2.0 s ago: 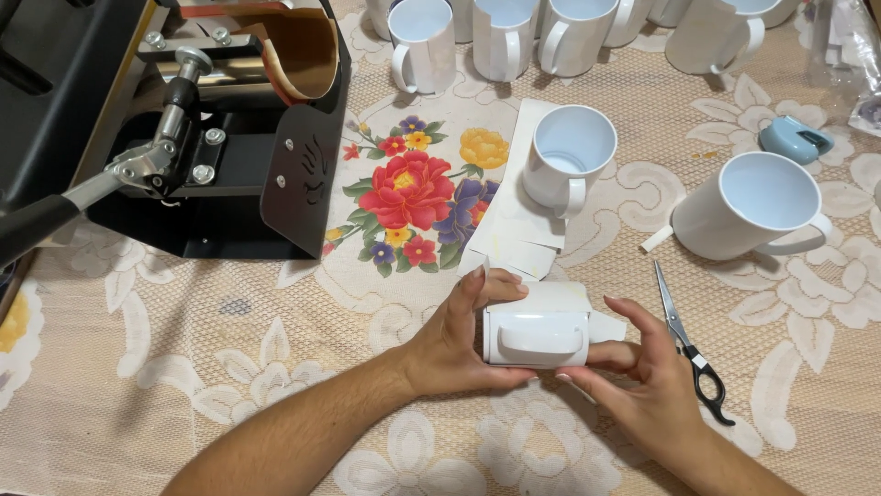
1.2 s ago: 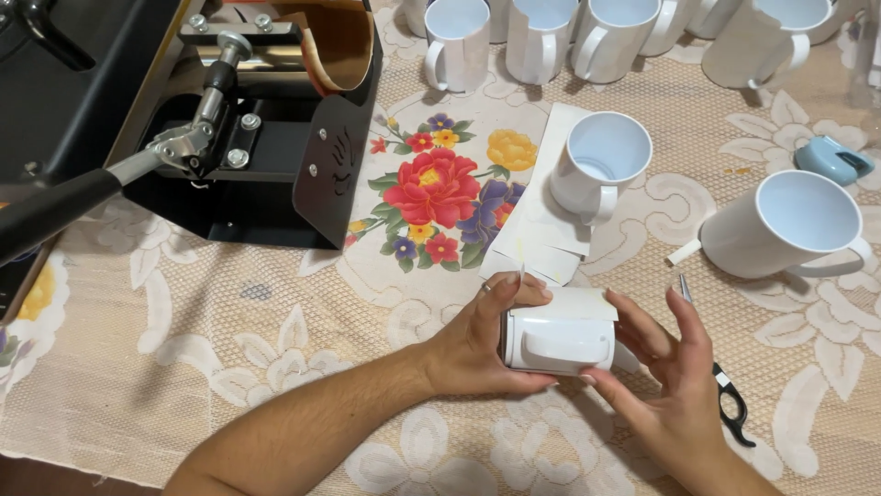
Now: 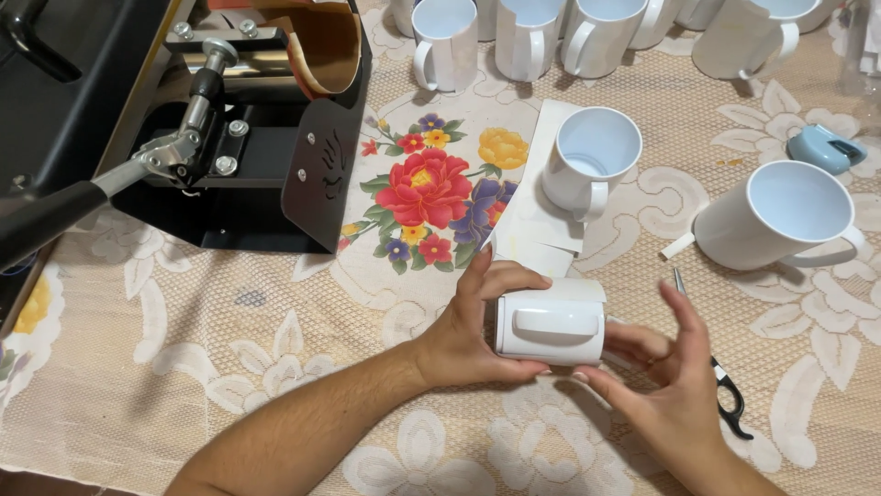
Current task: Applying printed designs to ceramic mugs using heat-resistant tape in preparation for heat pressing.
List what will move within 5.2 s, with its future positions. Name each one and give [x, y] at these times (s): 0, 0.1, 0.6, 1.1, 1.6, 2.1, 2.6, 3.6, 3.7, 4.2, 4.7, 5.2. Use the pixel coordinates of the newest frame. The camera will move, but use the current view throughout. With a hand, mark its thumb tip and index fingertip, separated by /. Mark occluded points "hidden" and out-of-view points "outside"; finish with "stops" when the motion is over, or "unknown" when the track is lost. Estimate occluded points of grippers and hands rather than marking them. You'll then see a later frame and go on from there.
white mug wrapped in transfer paper: [551, 322] [551, 321] [551, 335] [551, 332] [549, 337] [550, 320] [545, 309] [528, 309] [529, 308] [539, 302] [536, 323] [551, 319]
left hand: [543, 365]/[484, 250] [543, 366]/[486, 250] [549, 385]/[524, 303] [535, 374]/[490, 274] [535, 375]/[493, 274] [535, 368]/[489, 245] [525, 350]/[476, 208] [526, 354]/[483, 211] [525, 354]/[484, 212] [523, 347]/[479, 209] [553, 363]/[525, 304] [542, 360]/[538, 293]
right hand: [585, 384]/[656, 288] [586, 383]/[646, 293] [571, 387]/[644, 313] [570, 391]/[617, 330] [577, 393]/[618, 357] [570, 372]/[632, 303] [614, 342]/[622, 329] [543, 325]/[553, 322] [547, 326]/[564, 294] [534, 365]/[532, 329] [565, 310]/[551, 311] [589, 299]/[602, 297]

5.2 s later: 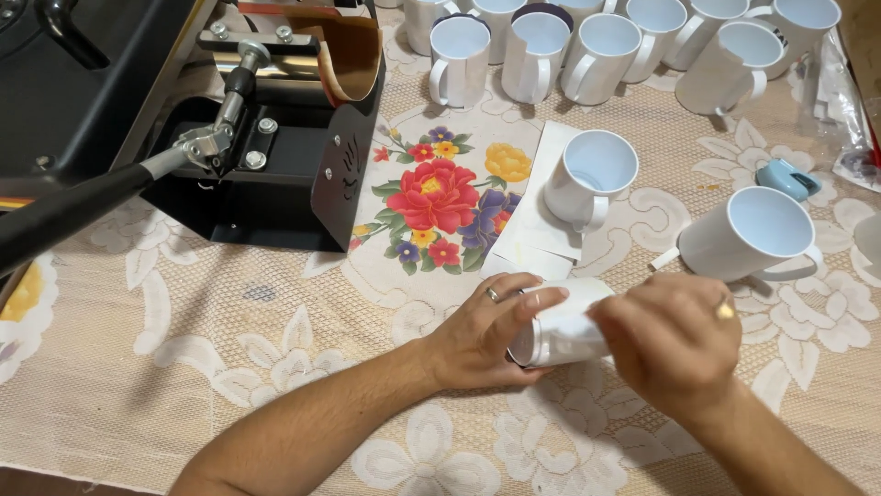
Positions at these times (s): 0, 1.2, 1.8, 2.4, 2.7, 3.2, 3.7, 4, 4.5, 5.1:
white mug wrapped in transfer paper: [562, 324] [549, 285] [564, 284] [560, 283] [559, 283] [559, 290] [561, 297] [598, 297] [619, 281] [570, 285]
left hand: [550, 364]/[553, 298] [540, 341]/[502, 260] [543, 322]/[548, 311] [554, 322]/[556, 319] [560, 325]/[566, 321] [543, 338]/[528, 277] [551, 358]/[528, 285] [558, 385]/[557, 320] [551, 353]/[544, 307] [543, 353]/[508, 248]
right hand: [603, 303]/[616, 302] [648, 274]/[647, 258] [575, 342]/[576, 352] [568, 331]/[572, 346] [562, 330]/[571, 343] [624, 290]/[631, 284] [581, 345]/[578, 324] [640, 324]/[620, 312] [671, 302]/[646, 291] [586, 329]/[589, 319]

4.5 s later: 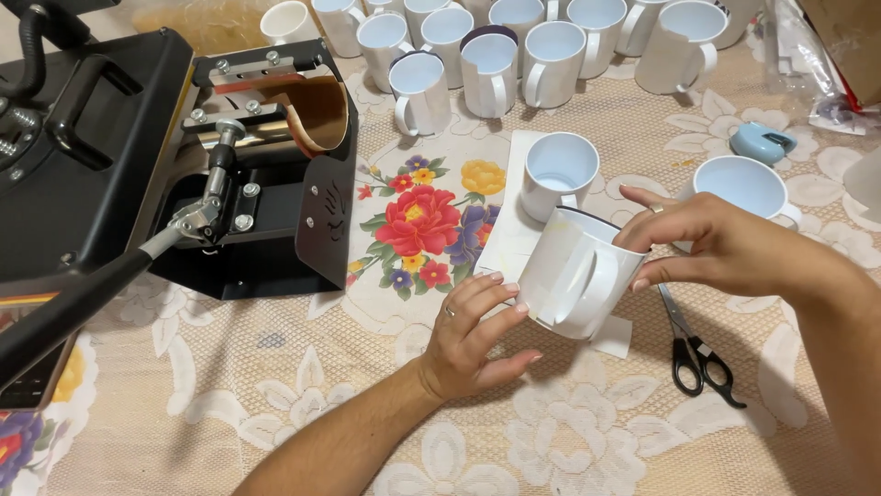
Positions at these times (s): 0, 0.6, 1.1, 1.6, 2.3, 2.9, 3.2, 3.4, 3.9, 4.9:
white mug wrapped in transfer paper: [578, 274] [541, 284] [533, 301] [534, 291] [556, 285] [567, 310] [569, 322] [579, 330] stops
strip of white tape: [647, 241] [647, 241] [647, 241] [647, 241] [647, 241] [641, 246] [643, 244] [645, 243] [613, 306] [621, 316]
left hand: [539, 352]/[521, 310] [532, 354]/[479, 260] [528, 357]/[496, 291] [529, 342]/[507, 283] [523, 322]/[512, 316] [529, 336]/[511, 328] [536, 367]/[521, 309] [501, 314]/[501, 275] [614, 318]/[620, 290] [611, 317]/[625, 306]
right hand: [638, 285]/[615, 278] [576, 323]/[578, 313] [571, 338]/[576, 340] [572, 344]/[576, 338] [575, 332]/[586, 303] [633, 258]/[646, 231] [642, 245]/[646, 243] [651, 247]/[643, 246] [624, 309]/[603, 308] [621, 318]/[618, 319]

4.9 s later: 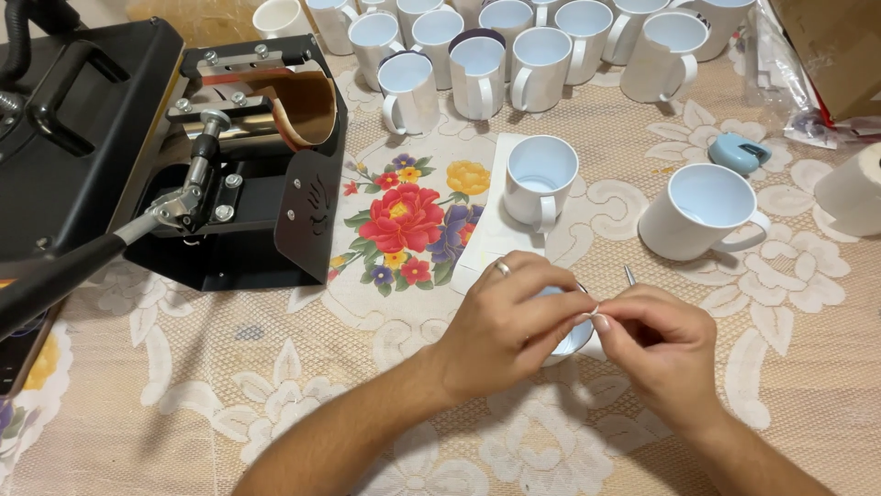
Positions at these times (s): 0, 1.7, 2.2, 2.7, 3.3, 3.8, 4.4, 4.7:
black-handled scissors: [630, 277] [630, 277] [630, 277] [630, 277] [630, 277] [630, 277] [653, 348] [660, 338]
strip of white tape: [592, 314] [551, 267] [600, 421] [606, 385] [591, 304] [570, 285] [556, 259] [557, 262]
left hand: [580, 314]/[594, 304] [522, 254]/[528, 255] [538, 450]/[575, 441] [544, 400]/[556, 378] [557, 305]/[557, 300] [543, 287]/[541, 284] [519, 263]/[532, 260] [522, 268]/[533, 262]

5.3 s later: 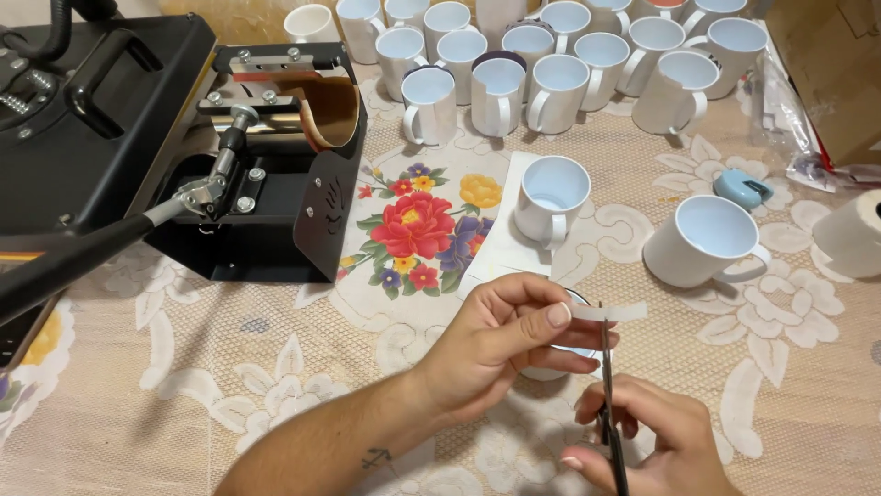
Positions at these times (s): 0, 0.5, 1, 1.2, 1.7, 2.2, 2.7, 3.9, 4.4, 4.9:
white mug wrapped in transfer paper: [567, 344] [567, 344] [567, 344] [567, 344] [567, 344] [567, 344] [567, 344] [551, 325] [555, 245] [524, 263]
black-handled scissors: [608, 393] [609, 381] [617, 368] [608, 368] [656, 394] [690, 349] [663, 346] [695, 351] stops
strip of white tape: [603, 313] [595, 303] [569, 287] [571, 296] [567, 294] [570, 303] [570, 311] hidden hidden [602, 268]
short cut piece of white tape: hidden hidden hidden [548, 210] [544, 211] [553, 223] [553, 227] hidden [458, 200] [471, 204]
left hand: [563, 315]/[569, 308] [561, 308]/[567, 301] [552, 285]/[555, 250] [559, 295]/[541, 217] [557, 295]/[536, 217] [558, 308]/[545, 229] [560, 317]/[550, 234] [524, 280]/[461, 170] [554, 299]/[464, 213] [517, 273]/[469, 217]
right hand: [561, 455]/[585, 417] [563, 437]/[592, 412] [587, 400]/[607, 372] [620, 374]/[626, 354] [629, 431]/[664, 382] [682, 391]/[711, 358] [689, 380]/[693, 354] [557, 350]/[559, 276] [591, 289]/[636, 227] [617, 275]/[614, 278]

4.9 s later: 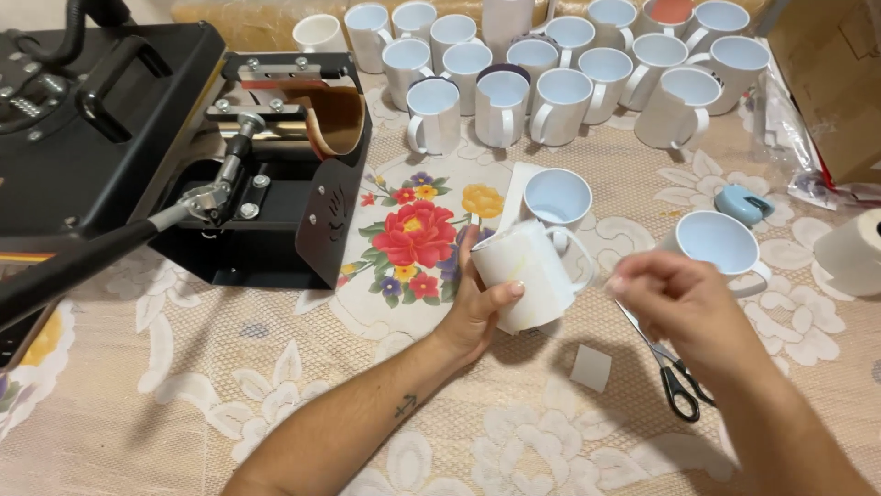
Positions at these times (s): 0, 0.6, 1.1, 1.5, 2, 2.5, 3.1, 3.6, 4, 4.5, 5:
white mug wrapped in transfer paper: [524, 276] [530, 285] [525, 281] [526, 281] [558, 316] [566, 322] [569, 284] [536, 286] [544, 297] [551, 297] [545, 290]
strip of white tape: [602, 282] [567, 315] hidden hidden hidden hidden hidden hidden hidden hidden hidden
left hand: [517, 285]/[471, 228] [529, 304]/[482, 229] [531, 310]/[473, 221] [535, 321]/[468, 223] [555, 332]/[553, 323] [554, 351]/[547, 349] [516, 315]/[499, 230] [526, 294]/[531, 235] [548, 307]/[538, 242] [561, 321]/[537, 240] [562, 321]/[525, 235]
right hand: [616, 289]/[613, 292] [569, 312]/[573, 321] [569, 301]/[596, 286] [563, 312]/[603, 265] [606, 331]/[588, 318] [623, 308]/[618, 296] [632, 285]/[668, 228] [587, 316]/[621, 261] [603, 311]/[604, 308] [595, 329]/[597, 331] [588, 314]/[603, 307]

